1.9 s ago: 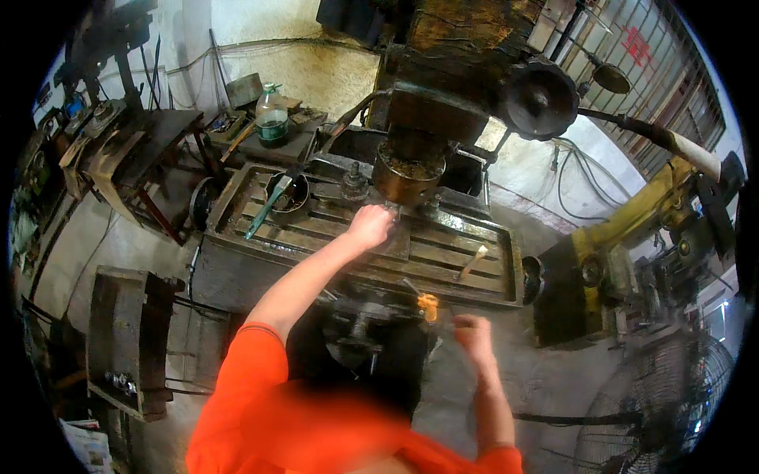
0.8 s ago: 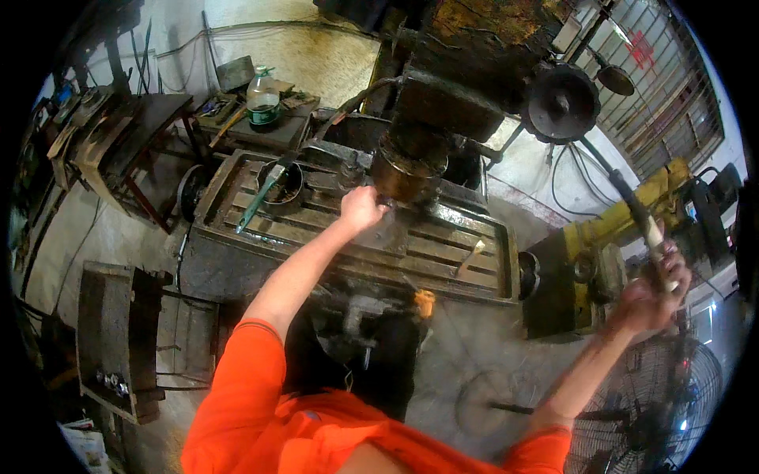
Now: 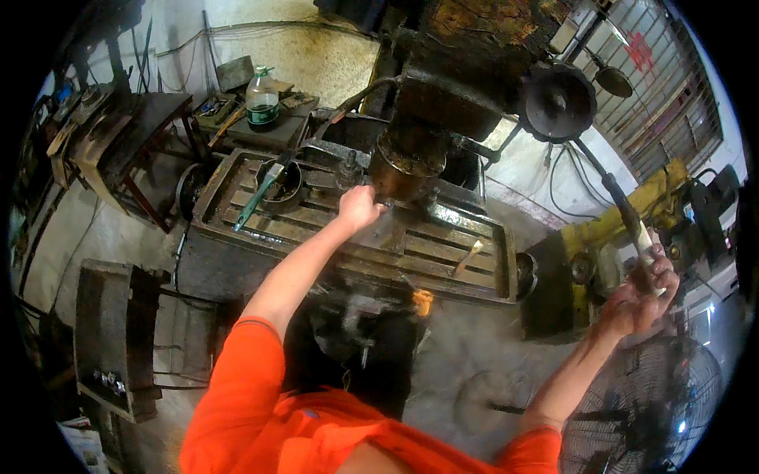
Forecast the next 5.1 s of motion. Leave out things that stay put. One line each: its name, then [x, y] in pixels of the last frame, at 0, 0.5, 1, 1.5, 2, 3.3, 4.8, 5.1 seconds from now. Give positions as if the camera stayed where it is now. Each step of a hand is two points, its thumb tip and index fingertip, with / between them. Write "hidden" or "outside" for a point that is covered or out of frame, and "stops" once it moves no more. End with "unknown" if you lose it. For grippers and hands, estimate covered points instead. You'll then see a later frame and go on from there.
black feed lever with white grip: [624, 206] [628, 202] [614, 199] [615, 206] [610, 201] [582, 222] [608, 227] [616, 214]
green-handled brush: [259, 194] [259, 194] [266, 182] [276, 198] [363, 199] [364, 225] [361, 221] [370, 225]
left hand: [385, 208]/[366, 204] [389, 209]/[370, 203] [284, 200]/[282, 175] [266, 216]/[265, 205] [356, 208]/[353, 199] [348, 237]/[349, 222] [344, 236]/[343, 217] [355, 238]/[355, 221]
right hand: [654, 285]/[658, 278] [654, 288]/[659, 283] [642, 297]/[644, 289] [633, 292]/[644, 285] [631, 295]/[639, 290] [587, 310]/[590, 309] [624, 310]/[617, 296] [642, 317]/[645, 276]

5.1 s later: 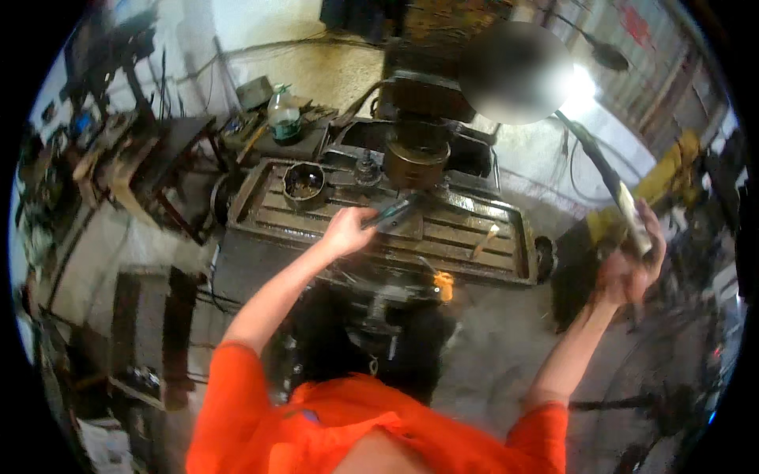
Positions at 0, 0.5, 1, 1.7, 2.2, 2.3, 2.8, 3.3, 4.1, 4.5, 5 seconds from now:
black feed lever with white grip: [605, 169] [614, 151] [654, 103] [645, 91] stops
green-handled brush: [387, 216] [393, 209] [392, 205] [288, 183] [289, 195] stops
orange air blow gun: [444, 284] [444, 284] [444, 284] [444, 284] [444, 285] [442, 285] [483, 284] [446, 299] [288, 315] [427, 243] [450, 270]
small metal block: hidden hidden hidden hidden hidden hidden [400, 195] [400, 197] [227, 312] [321, 253] [394, 197]
left hand: [373, 228]/[372, 213] [384, 221]/[386, 207] [384, 218]/[388, 204] [285, 203]/[283, 185] [352, 215]/[339, 204] [384, 217]/[370, 207] [404, 202]/[390, 202] [404, 210]/[390, 204] [229, 321]/[226, 308] [316, 261]/[321, 246] [384, 213]/[390, 200]
right hand: [646, 266]/[645, 226] [671, 230]/[666, 221] [714, 129]/[707, 124] [618, 240]/[623, 207] [450, 308]/[448, 292] [441, 306]/[440, 296] [474, 309]/[471, 288] [457, 323]/[461, 299] [319, 330]/[329, 323] [442, 264]/[451, 264] [456, 284]/[448, 276]

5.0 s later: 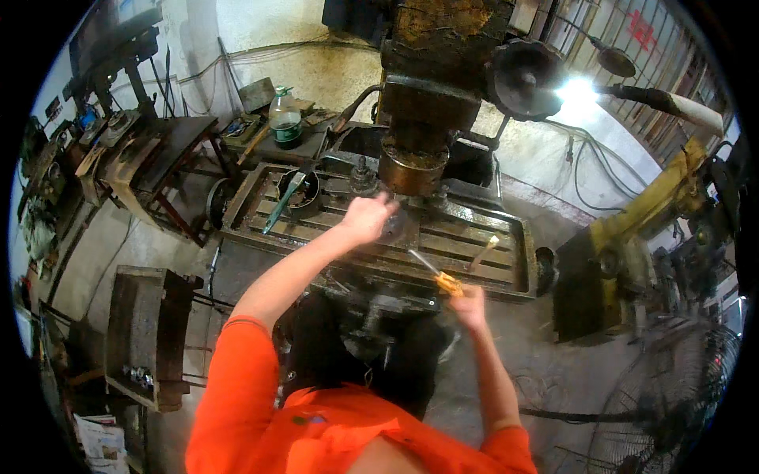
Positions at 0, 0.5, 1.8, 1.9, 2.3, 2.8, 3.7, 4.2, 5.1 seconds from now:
black feed lever with white grip: [664, 102] [664, 102] [623, 156] [621, 155] [607, 167] [601, 174] [588, 194] [578, 197] hidden
orange air blow gun: [447, 283] [439, 296] stops
left hand: [382, 222]/[388, 209] [401, 217]/[387, 211] [398, 210]/[386, 207] [398, 210]/[387, 205] [398, 210]/[385, 208] [393, 210]/[385, 198] [255, 264]/[256, 251] [225, 263]/[225, 251] [145, 375]/[141, 370]
right hand: [453, 298]/[446, 289] [459, 321]/[458, 310] [687, 239]/[687, 222] [684, 238]/[685, 225] [669, 253]/[668, 247] [648, 272]/[651, 264] [614, 286]/[616, 280] [595, 282]/[598, 284] [645, 252]/[637, 240]

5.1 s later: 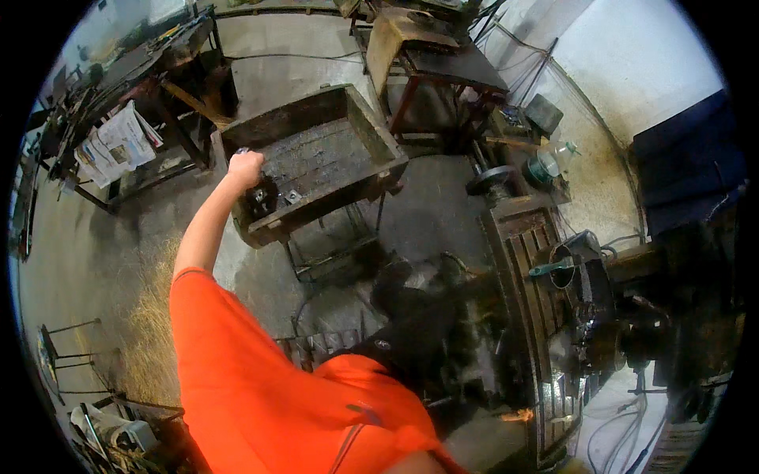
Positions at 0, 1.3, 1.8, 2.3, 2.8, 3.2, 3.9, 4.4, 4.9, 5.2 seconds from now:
orange air blow gun: [518, 416] [518, 416] [518, 416] [529, 436] [441, 387] [436, 327] [523, 384] [551, 386] [545, 426] [532, 420]
small metal block: [243, 154] [401, 132] [424, 165] [440, 222] [418, 259] [405, 265] [423, 272] [445, 292] [556, 343] [561, 345]
left hand: [253, 175]/[255, 167] [395, 123]/[395, 124] [431, 160]/[427, 154] [445, 210]/[442, 210] [429, 242]/[427, 247] [416, 247]/[412, 251] [426, 256]/[424, 256] [454, 281]/[452, 280] [553, 350]/[562, 337] [553, 348]/[564, 341]

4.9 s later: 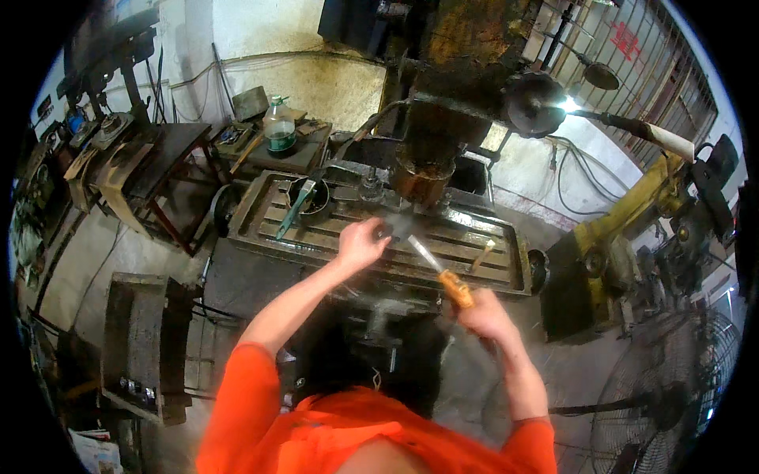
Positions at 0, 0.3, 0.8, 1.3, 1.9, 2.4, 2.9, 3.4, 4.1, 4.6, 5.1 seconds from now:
black feed lever with white grip: [634, 127] [634, 127] [634, 127] [629, 125] [613, 155] [631, 145] [623, 135] [623, 135] [623, 135] [623, 135] [626, 128]
small metal block: [382, 231] [399, 222] [405, 213] [404, 210] [403, 211] [400, 225] [377, 260] [376, 261] [405, 218] [405, 214] [404, 212]
left hand: [387, 238]/[381, 223] [396, 233]/[397, 218] [402, 220]/[400, 211] [403, 219]/[392, 211] [405, 219]/[388, 213] [395, 234]/[391, 223] [360, 255]/[372, 260] [357, 253]/[367, 263] [402, 228]/[399, 217] [404, 224]/[395, 209] [407, 220]/[392, 211]
right hand: [459, 313]/[457, 312] [457, 299]/[452, 291] [483, 310]/[479, 299] [705, 177]/[696, 140] [681, 216]/[673, 196] [691, 184]/[685, 152] [397, 313]/[398, 260] [401, 322]/[392, 286] [448, 349]/[446, 332] [485, 336]/[482, 316] [708, 166]/[694, 128]

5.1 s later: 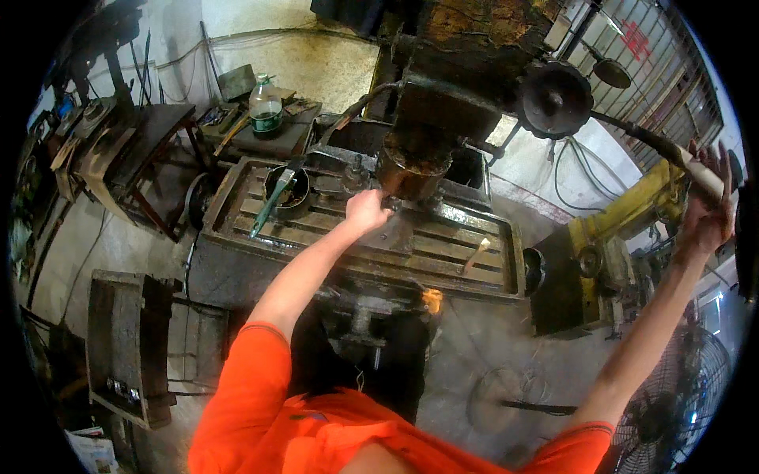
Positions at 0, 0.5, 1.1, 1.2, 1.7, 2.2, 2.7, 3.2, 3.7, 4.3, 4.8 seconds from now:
black feed lever with white grip: [658, 145] [631, 186] [617, 198] [616, 202] [624, 208] [631, 218] [622, 219] [610, 223] [598, 224] [585, 222] [610, 225]
green-handled brush: [272, 201] [272, 201] [272, 201] [272, 201] [275, 192] [348, 211] [368, 208] [372, 216] [379, 224] stops
left hand: [395, 213]/[378, 202] [393, 210]/[374, 206] [392, 210]/[373, 205] [390, 211]/[373, 202] [274, 216]/[273, 188] [331, 224]/[332, 217] [361, 213]/[359, 204] [358, 226]/[359, 218] [359, 237]/[363, 233] [359, 241]/[359, 231] [357, 246]/[354, 231]
right hand: [729, 198]/[717, 152] [684, 269]/[677, 245] [649, 283]/[651, 275] [645, 282]/[647, 275] [650, 278]/[645, 265] [649, 280]/[645, 266] [638, 287]/[637, 279] [621, 295]/[618, 291] [607, 303]/[602, 297] [591, 305]/[586, 298] [613, 309]/[601, 292]

